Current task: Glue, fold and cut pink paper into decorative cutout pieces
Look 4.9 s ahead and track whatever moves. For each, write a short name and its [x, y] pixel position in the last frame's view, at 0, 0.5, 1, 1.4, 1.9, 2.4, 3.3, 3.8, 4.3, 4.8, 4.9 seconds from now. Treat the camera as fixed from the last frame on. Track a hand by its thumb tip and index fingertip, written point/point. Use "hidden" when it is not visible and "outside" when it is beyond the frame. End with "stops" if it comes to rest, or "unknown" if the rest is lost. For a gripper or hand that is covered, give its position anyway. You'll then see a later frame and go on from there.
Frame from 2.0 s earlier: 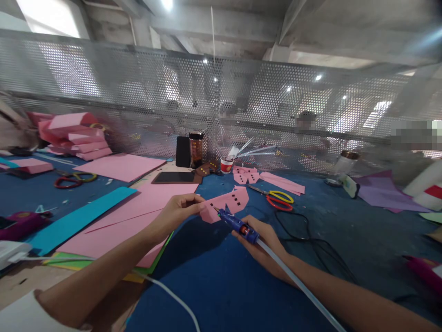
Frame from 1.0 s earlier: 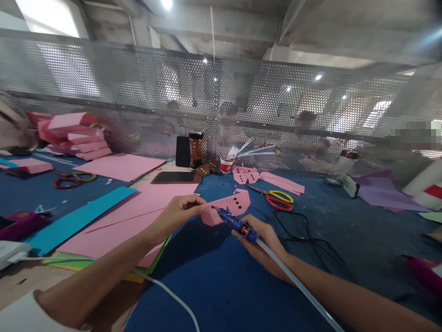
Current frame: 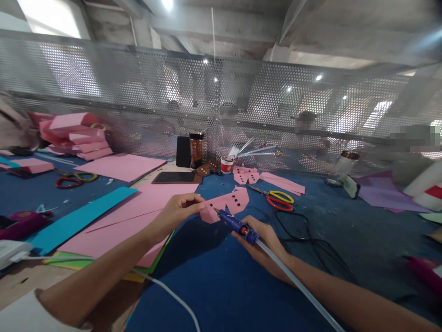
pink dotted paper cutout: [224, 202] [225, 202] [225, 203] [225, 203] [225, 203] [225, 203] [225, 202] [222, 200] [213, 184] [182, 173] [180, 172]
blue hot glue gun: [238, 226] [237, 226] [236, 226] [237, 227] [237, 227] [236, 227] [237, 227] [241, 222] [245, 218] [247, 207] [246, 207]
left hand: [208, 204]/[209, 209] [208, 205]/[209, 209] [208, 205]/[209, 209] [208, 205]/[209, 209] [208, 204]/[209, 210] [208, 205]/[210, 210] [208, 205]/[209, 210] [206, 204]/[208, 207] [196, 192]/[194, 197] [174, 178]/[172, 180] [172, 177]/[170, 179]
right hand: [237, 234]/[242, 235] [237, 234]/[242, 235] [237, 235]/[243, 236] [237, 235]/[244, 236] [239, 235]/[244, 237] [239, 234]/[245, 237] [240, 234]/[245, 237] [237, 232]/[245, 235] [240, 228]/[247, 233] [242, 216]/[247, 224] [241, 216]/[247, 222]

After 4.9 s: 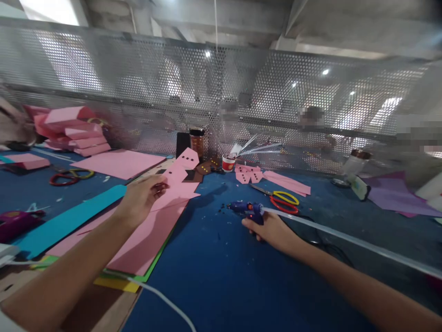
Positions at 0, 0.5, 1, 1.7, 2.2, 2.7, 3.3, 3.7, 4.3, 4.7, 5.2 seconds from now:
pink dotted paper cutout: [178, 172] [183, 170] [183, 170] [185, 171] [205, 182] [217, 196] [220, 198] [221, 198] [218, 193] stops
blue hot glue gun: [248, 209] [245, 212] [244, 213] [246, 211] [248, 210] [240, 219] stops
left hand: [168, 177]/[166, 178] [172, 179]/[171, 180] [173, 180]/[171, 181] [173, 181]/[173, 182] [189, 193]/[189, 199] [199, 202]/[204, 204] [202, 203]/[204, 207] [202, 204]/[203, 210] [199, 201]/[196, 207] stops
right hand: [243, 220]/[248, 225] [242, 222]/[249, 226] [241, 224]/[247, 227] [242, 222]/[248, 224] [239, 220]/[243, 226] [234, 229]/[242, 233] stops

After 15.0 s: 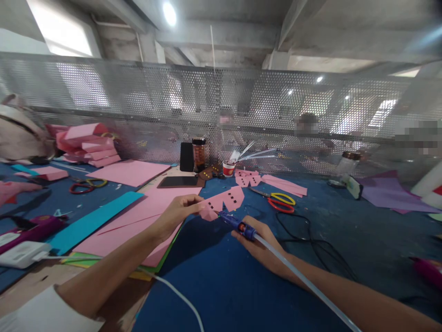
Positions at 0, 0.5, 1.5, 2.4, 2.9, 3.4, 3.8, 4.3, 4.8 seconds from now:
pink dotted paper cutout: [222, 201] [222, 200] [222, 200] [222, 200] [221, 200] [219, 197] [206, 180] [184, 173] [185, 176]
blue hot glue gun: [238, 225] [237, 225] [238, 225] [238, 225] [240, 221] [240, 221] [241, 219] [250, 208] [249, 209]
left hand: [207, 203]/[207, 206] [207, 204]/[207, 207] [207, 204]/[208, 206] [207, 204]/[207, 206] [207, 203]/[207, 205] [206, 202]/[206, 204] [193, 191]/[194, 192] [176, 183]/[175, 183] [178, 184]/[177, 185]
right hand: [236, 234]/[246, 236] [236, 233]/[246, 236] [236, 233]/[247, 237] [237, 233]/[248, 237] [237, 229]/[247, 234] [238, 230]/[246, 234] [238, 228]/[245, 233] [244, 214]/[248, 222] [245, 218]/[250, 221]

